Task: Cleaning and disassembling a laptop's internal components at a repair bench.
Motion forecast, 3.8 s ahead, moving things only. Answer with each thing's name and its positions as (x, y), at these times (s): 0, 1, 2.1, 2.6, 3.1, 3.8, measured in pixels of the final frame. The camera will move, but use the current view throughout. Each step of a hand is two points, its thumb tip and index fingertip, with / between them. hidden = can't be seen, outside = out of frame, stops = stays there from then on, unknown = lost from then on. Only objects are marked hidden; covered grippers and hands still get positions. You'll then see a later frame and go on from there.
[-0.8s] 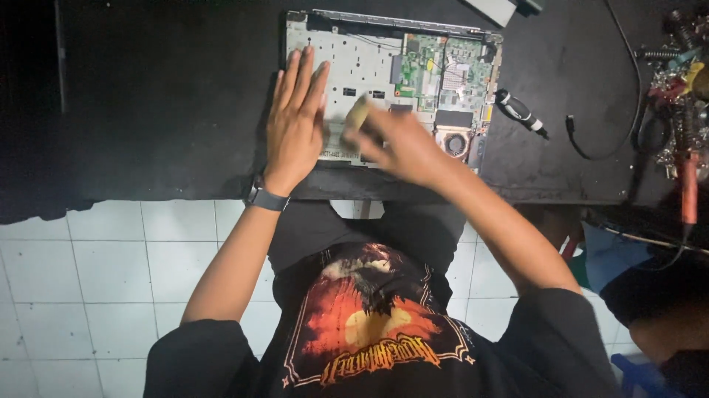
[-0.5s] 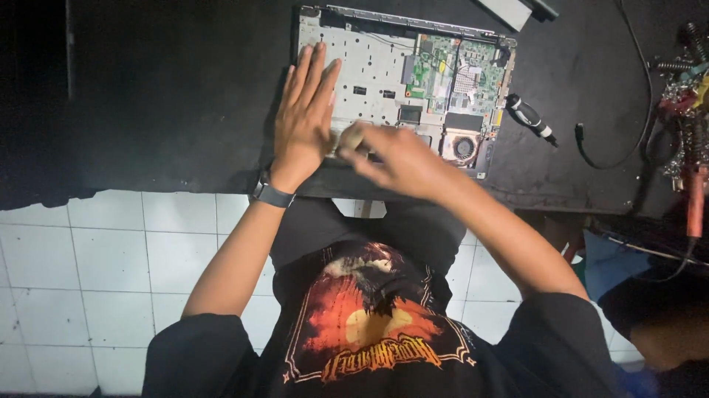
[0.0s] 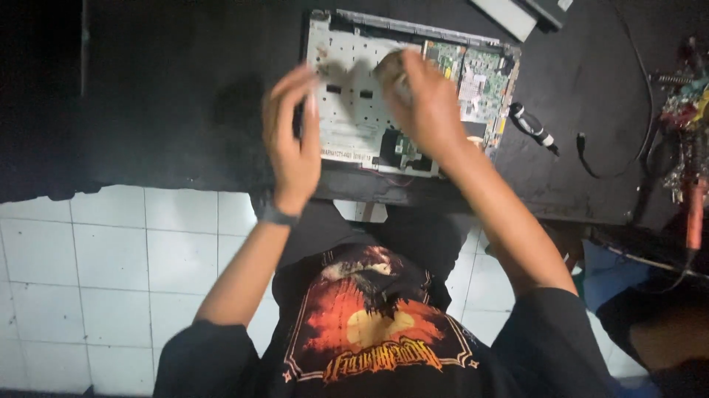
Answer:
small wooden-handled cleaning brush: (390, 71) (289, 105) (286, 100) (303, 91) (322, 31) (363, 57)
left hand: (320, 104)/(328, 86) (407, 138)/(403, 107) (401, 135)/(407, 96) (405, 137)/(405, 116) (408, 136)/(410, 122) (410, 137)/(411, 117)
right hand: (377, 84)/(382, 76) (298, 116)/(287, 94) (305, 115)/(294, 98) (314, 118)/(303, 97) (328, 50)/(316, 28) (365, 61)/(365, 53)

